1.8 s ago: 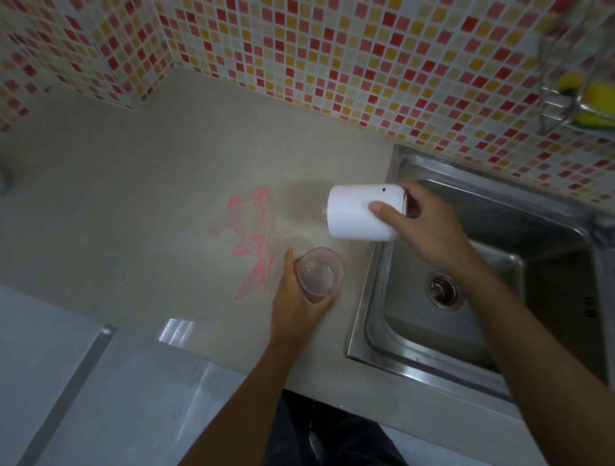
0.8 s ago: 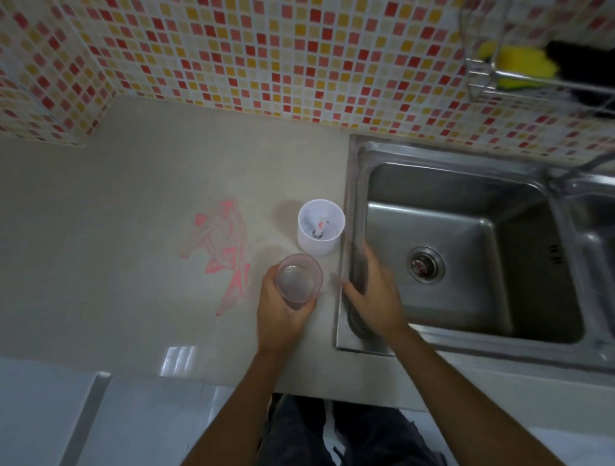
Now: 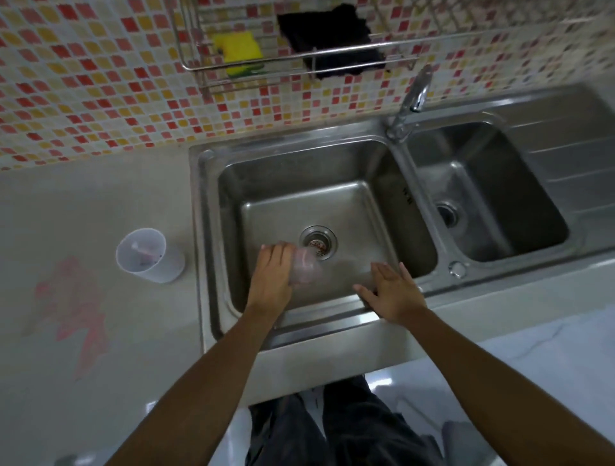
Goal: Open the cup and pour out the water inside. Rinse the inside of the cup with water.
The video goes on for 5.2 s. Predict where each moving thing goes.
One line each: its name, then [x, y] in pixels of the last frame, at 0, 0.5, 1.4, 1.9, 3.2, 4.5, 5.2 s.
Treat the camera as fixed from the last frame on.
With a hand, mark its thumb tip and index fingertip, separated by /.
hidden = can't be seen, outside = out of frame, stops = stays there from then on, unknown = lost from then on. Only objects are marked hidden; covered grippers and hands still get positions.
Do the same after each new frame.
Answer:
clear plastic cup: [303, 265] [317, 254] [384, 155] [390, 152] [392, 143] [364, 201] [331, 185]
chrome gooseneck faucet: [412, 101] [412, 101] [401, 109] [399, 107] [401, 107] [411, 102] [411, 102]
left hand: [290, 286]/[292, 254] [290, 275]/[304, 237] [395, 177]/[370, 148] [405, 172]/[380, 147] [410, 164]/[399, 132] [354, 222]/[350, 189] [328, 211]/[341, 178]
right hand: [358, 283]/[373, 261] [360, 283]/[371, 265] [407, 136]/[406, 130] [399, 134]/[397, 136] [413, 124]/[412, 130] [415, 211]/[412, 184] [419, 208]/[413, 183]

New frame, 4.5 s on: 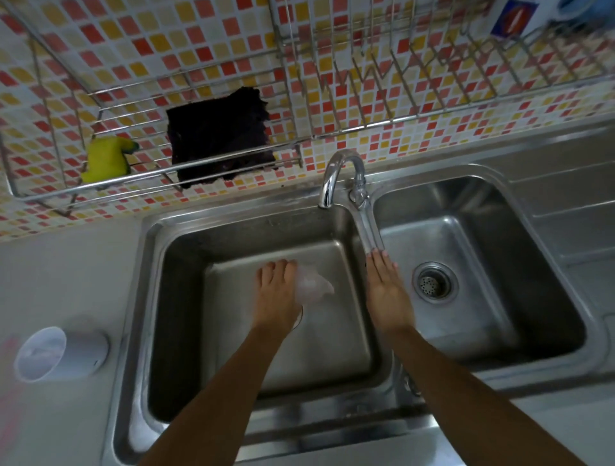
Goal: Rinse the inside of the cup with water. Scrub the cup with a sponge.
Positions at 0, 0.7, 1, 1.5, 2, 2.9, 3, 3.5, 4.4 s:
clear plastic cup: [307, 284] [263, 269] [239, 301] [159, 276] [113, 273] [150, 279] [160, 282] [217, 286] [195, 272]
yellow sponge: [108, 160] [108, 160] [108, 160] [108, 160] [93, 157] [177, 290] [190, 284] [241, 274] [210, 288]
left hand: [295, 310]/[290, 272] [260, 299]/[275, 261] [258, 323]/[234, 281] [175, 298]/[129, 256] [134, 297]/[83, 253] [159, 305]/[130, 266] [168, 312]/[144, 266] [215, 316]/[198, 260] [206, 299]/[186, 238]
right hand: [378, 291]/[373, 259] [382, 289]/[374, 258] [332, 298]/[334, 280] [96, 173]/[96, 141] [103, 157]/[92, 159] [188, 303]/[160, 301] [206, 301]/[175, 302] [262, 295]/[228, 293] [226, 289]/[197, 285]

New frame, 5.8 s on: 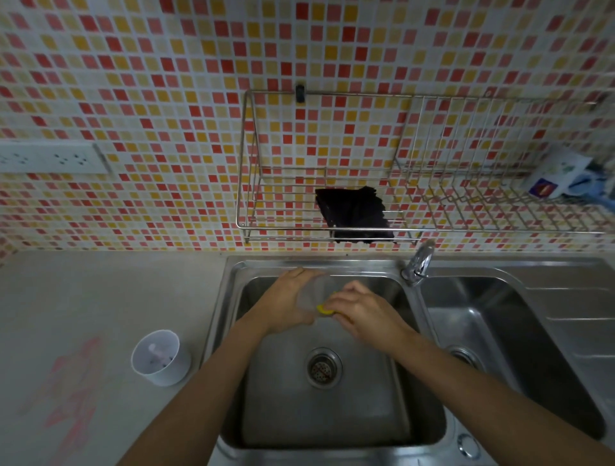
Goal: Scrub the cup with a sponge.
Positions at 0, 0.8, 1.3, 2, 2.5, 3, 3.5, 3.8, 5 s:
clear plastic cup: [317, 294] [313, 290] [312, 287] [319, 283] [311, 296] [322, 305] [321, 297] [321, 292] [317, 307]
yellow sponge: [326, 309] [325, 285] [324, 291] [332, 280] [320, 307] [326, 301] [327, 293] [332, 292] [328, 310]
left hand: [316, 319]/[324, 270] [317, 309]/[319, 270] [317, 310]/[316, 266] [327, 311]/[320, 259] [317, 321]/[317, 274] [323, 332]/[329, 284] [323, 327]/[326, 274] [326, 322]/[323, 266] [322, 333]/[325, 278]
right hand: [334, 322]/[323, 311] [334, 302]/[320, 294] [336, 305]/[316, 296] [346, 302]/[326, 291] [339, 317]/[316, 314] [344, 318]/[332, 315] [346, 316]/[325, 304] [352, 316]/[329, 303] [344, 326]/[327, 318]

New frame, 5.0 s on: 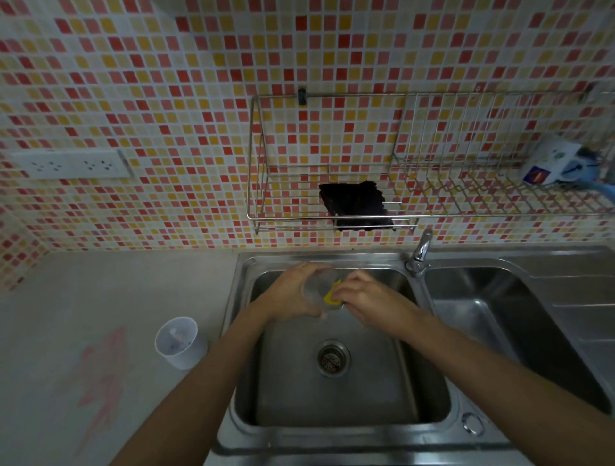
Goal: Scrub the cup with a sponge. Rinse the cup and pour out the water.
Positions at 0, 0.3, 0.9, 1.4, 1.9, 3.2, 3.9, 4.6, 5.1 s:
clear plastic cup: [322, 290] [325, 279] [317, 288] [292, 276] [274, 267] [402, 290] [406, 298] [406, 310] [399, 302]
yellow sponge: [333, 295] [331, 293] [321, 304] [317, 253] [287, 198] [299, 205] stops
chrome gooseneck faucet: [421, 251] [421, 251] [421, 251] [421, 251] [421, 251] [414, 246] stops
left hand: [327, 313]/[329, 264] [339, 307]/[324, 259] [320, 313]/[321, 268] [299, 299]/[287, 256] [285, 289]/[272, 247] [416, 310]/[397, 274] [420, 316]/[398, 285] [422, 328]/[402, 300] [415, 317]/[394, 293]
right hand: [348, 307]/[332, 300] [343, 300]/[329, 293] [331, 304]/[317, 302] [320, 247]/[310, 239] [292, 190]/[287, 191] [409, 275]/[405, 272] [406, 278]/[403, 273] [410, 264]/[413, 270] [413, 264]/[415, 272]

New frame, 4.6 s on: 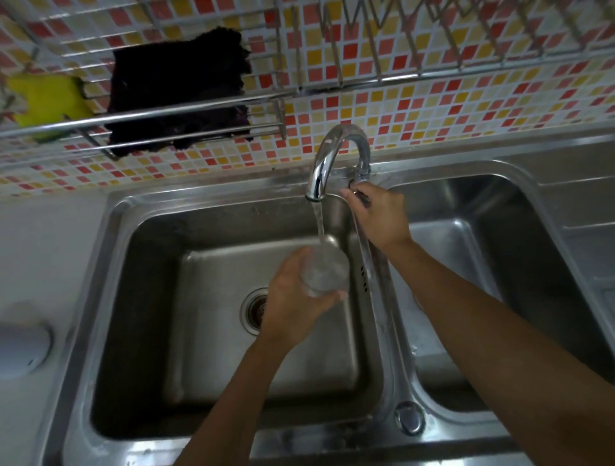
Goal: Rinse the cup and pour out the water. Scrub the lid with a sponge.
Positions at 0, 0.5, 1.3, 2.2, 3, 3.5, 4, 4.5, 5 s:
clear plastic cup: [324, 269] [319, 253] [325, 235] [256, 372] [215, 368] [200, 364] outside outside outside
white cylindrical lid: [21, 349] [21, 349] [21, 349] [21, 349] [21, 349] [21, 349] [21, 349] [21, 349] [27, 336]
chrome gooseneck faucet: [341, 154] [341, 155] [342, 154] [350, 165] stops
left hand: [347, 295]/[320, 252] [343, 274]/[313, 241] [348, 258]/[317, 220] [266, 402]/[248, 345] [227, 414]/[259, 362] [207, 420]/[215, 365] [4, 463]/outside outside outside
right hand: [344, 188]/[353, 195] [350, 187]/[356, 198] [363, 182]/[356, 192] [294, 386]/[305, 354] [295, 384]/[311, 344] [289, 394]/[304, 357] [117, 413]/[134, 371] outside outside

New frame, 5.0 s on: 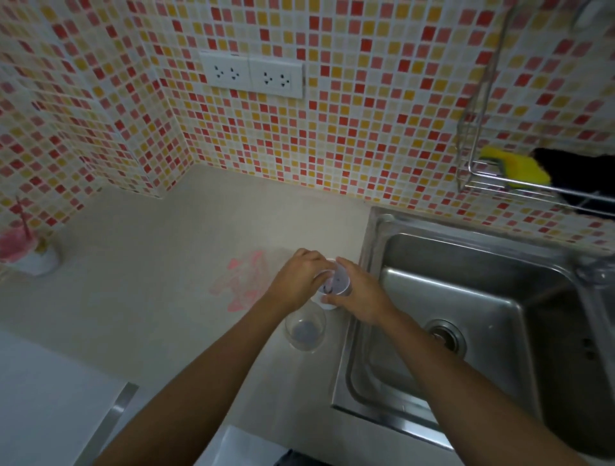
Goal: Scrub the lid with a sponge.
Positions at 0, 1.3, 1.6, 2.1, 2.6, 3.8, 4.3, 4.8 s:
white cylindrical lid: [332, 284] [318, 280] stops
yellow sponge: [517, 169] [506, 161] [489, 159] [531, 221] [556, 252] [594, 286] [596, 276] [595, 285]
small pink-stained white stick: [328, 282] [466, 220] [476, 224] [505, 234] [544, 256] [611, 305] [605, 292] [612, 304]
left hand: [328, 271]/[332, 275] [457, 209]/[456, 202] [463, 221]/[464, 215] [508, 238]/[507, 232] [557, 259]/[548, 253] outside outside outside
right hand: [316, 302]/[336, 259] [524, 159]/[524, 144] [501, 163]/[498, 163] [559, 235]/[562, 206] [576, 279]/[584, 247] outside outside outside

